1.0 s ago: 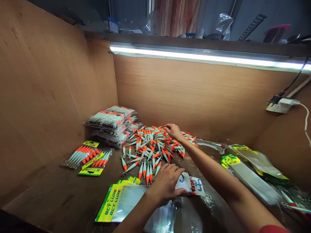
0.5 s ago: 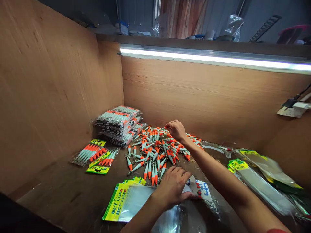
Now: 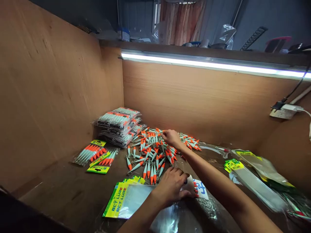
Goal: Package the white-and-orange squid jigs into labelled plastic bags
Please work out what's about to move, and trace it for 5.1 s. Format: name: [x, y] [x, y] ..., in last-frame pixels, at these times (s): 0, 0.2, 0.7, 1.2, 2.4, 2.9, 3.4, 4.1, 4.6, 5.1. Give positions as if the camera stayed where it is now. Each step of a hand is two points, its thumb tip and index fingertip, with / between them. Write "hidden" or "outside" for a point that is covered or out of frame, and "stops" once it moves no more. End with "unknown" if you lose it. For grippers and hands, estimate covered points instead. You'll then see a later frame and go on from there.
white folded card with blue lettering: [194, 188] [192, 187] [193, 187] [194, 182] [199, 187] [209, 193] [211, 180] [207, 175] [201, 192] [203, 196]
clear bag with yellow-green label: [138, 202] [138, 202] [138, 202] [138, 202] [138, 202] [149, 202] [157, 183] [174, 185] [172, 192] [172, 189]
bunch of white-and-orange squid jigs: [196, 188] [195, 190] [195, 187] [198, 184] [205, 190] hidden hidden [206, 174] [201, 192] [202, 195]
single white-and-orange squid jig: [162, 133] [158, 137] [169, 129] [212, 166] hidden hidden hidden hidden hidden hidden
left hand: [192, 196]/[190, 178] [186, 193]/[188, 176] [191, 196]/[187, 175] [186, 193]/[190, 172] [190, 194]/[195, 176] [151, 190]/[152, 183] [168, 168]/[167, 169] [178, 163]/[178, 167] [186, 181]/[186, 183] [187, 184]/[186, 183]
right hand: [163, 134]/[163, 137] [157, 138]/[159, 140] [167, 129]/[167, 133] [214, 173]/[211, 173] [204, 183]/[201, 168] [220, 196]/[202, 184] [202, 212]/[197, 198] [213, 187]/[212, 165] [219, 206]/[201, 175] [224, 212]/[201, 179]

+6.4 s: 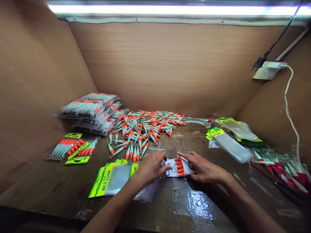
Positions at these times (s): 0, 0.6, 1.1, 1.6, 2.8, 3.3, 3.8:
clear bag with yellow-green label: [150, 170] [146, 178] [146, 179] [147, 178] [156, 173] [157, 172] [159, 168]
bunch of white-and-orange squid jigs: [179, 167] [180, 170] [179, 172] [175, 173] [172, 170] [171, 169] [174, 168]
left hand: [171, 168]/[167, 161] [169, 180]/[169, 181] [174, 186]/[169, 176] [167, 182]/[170, 184] [170, 186]/[167, 166] [170, 185]/[167, 162] [177, 180]/[179, 154]
right hand: [195, 175]/[179, 153] [194, 179]/[179, 156] [193, 180]/[177, 158] [189, 184]/[175, 157] [190, 179]/[175, 156] [188, 181]/[177, 159] [187, 179]/[178, 158]

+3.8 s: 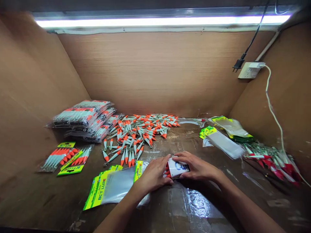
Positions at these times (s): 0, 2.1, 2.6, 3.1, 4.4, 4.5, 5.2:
white folded card with blue lettering: [176, 168] [146, 138] [145, 138] [157, 150] [188, 137] stops
clear bag with yellow-green label: [153, 171] [149, 148] [155, 156] [158, 175] [166, 162] [166, 161] [171, 159]
bunch of white-and-orange squid jigs: [168, 170] hidden [159, 160] [158, 177] [166, 157] [167, 157] [171, 156]
left hand: [172, 182]/[173, 155] [157, 143]/[156, 137] [140, 142]/[153, 133] [144, 143]/[165, 143] [166, 154]/[169, 148] [170, 157]/[170, 154] [172, 153]/[172, 153]
right hand: [181, 180]/[172, 159] [182, 153]/[185, 134] [182, 153]/[184, 135] [157, 141]/[155, 128] [170, 159]/[169, 159] [171, 158]/[170, 159] [174, 153]/[178, 157]

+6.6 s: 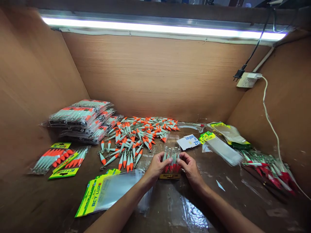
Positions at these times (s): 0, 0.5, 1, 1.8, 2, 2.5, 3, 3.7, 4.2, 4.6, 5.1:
clear bag with yellow-green label: [171, 163] [170, 164] [171, 162] [173, 169] [173, 171] [171, 173] [172, 174] [172, 173] [174, 174] [175, 175] [176, 178]
bunch of white-and-orange squid jigs: [171, 161] [170, 160] [170, 160] [174, 165] [173, 167] [171, 169] [173, 169] [173, 169] [176, 170] [177, 171] [178, 174]
left hand: [174, 159]/[173, 158] [175, 160]/[173, 158] [176, 163]/[174, 159] [180, 168]/[177, 166] [180, 168]/[175, 168] [179, 170]/[175, 170] [179, 168]/[176, 167] [180, 171]/[177, 166] [179, 166]/[175, 166] stops
right hand: [176, 159]/[177, 159] [177, 158]/[175, 158] [176, 159]/[177, 160] [184, 155]/[181, 154] [184, 156]/[180, 157] [182, 158]/[178, 159] [184, 157]/[180, 157] [184, 157]/[180, 158] [184, 158]/[179, 155] [183, 159]/[178, 157] [183, 159]/[178, 158]

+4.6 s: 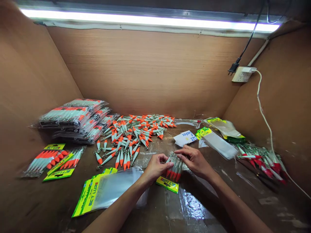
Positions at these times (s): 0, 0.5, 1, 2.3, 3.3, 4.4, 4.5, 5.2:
clear bag with yellow-green label: [171, 172] [173, 174] [173, 174] [171, 180] [171, 181] [171, 184] [170, 183] [173, 190]
bunch of white-and-orange squid jigs: [173, 168] [174, 170] [174, 170] [171, 178] [171, 177] [171, 180] [170, 179] [173, 187]
thin adhesive backing strip: hidden hidden hidden [168, 154] [224, 149] hidden hidden hidden
left hand: [175, 164]/[170, 164] [175, 163]/[170, 163] [175, 165]/[170, 161] [171, 156]/[174, 153] [167, 154]/[170, 151] [169, 162]/[169, 162] [168, 162]/[168, 162] [169, 181]/[171, 170]
right hand: [179, 155]/[174, 153] [179, 155]/[174, 154] [180, 156]/[174, 156] [172, 157]/[166, 149] [220, 139]/[214, 142] [176, 163]/[174, 164] [177, 163]/[175, 164] [179, 175]/[172, 173]

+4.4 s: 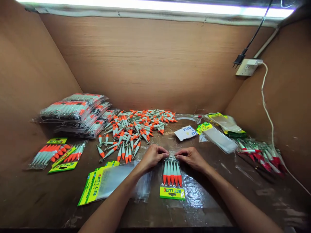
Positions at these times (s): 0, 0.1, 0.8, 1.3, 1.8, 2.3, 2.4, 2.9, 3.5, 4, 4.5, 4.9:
white folded card with blue lettering: [186, 133] [186, 133] [186, 133] [186, 133] [186, 133] [186, 133] [186, 133] [186, 133] [186, 133] [180, 132] [162, 145] [165, 151]
clear bag with yellow-green label: [172, 176] [171, 175] [173, 181] [174, 182] [130, 157] [77, 152] stops
bunch of white-and-orange squid jigs: [172, 173] [171, 171] [173, 178] [173, 178] [128, 154] [75, 153] stops
left hand: [169, 155]/[169, 156] [169, 155]/[169, 156] [170, 174]/[172, 163] [165, 168]/[165, 152] [119, 153]/[113, 146] [106, 168]/[105, 161] [117, 177]/[117, 169] [116, 164]/[118, 165] [119, 164]/[122, 157] [156, 162]/[154, 140] [158, 162]/[152, 138] [159, 167]/[155, 142]
right hand: [177, 156]/[175, 157] [178, 157]/[175, 158] [180, 167]/[172, 166] [186, 163]/[180, 155] [190, 157]/[191, 144] [171, 157]/[168, 156] [162, 151]/[159, 150] [136, 115]/[136, 110] [136, 117]/[134, 113] [183, 135]/[179, 130] [148, 120]/[147, 118] [119, 116]/[119, 114]

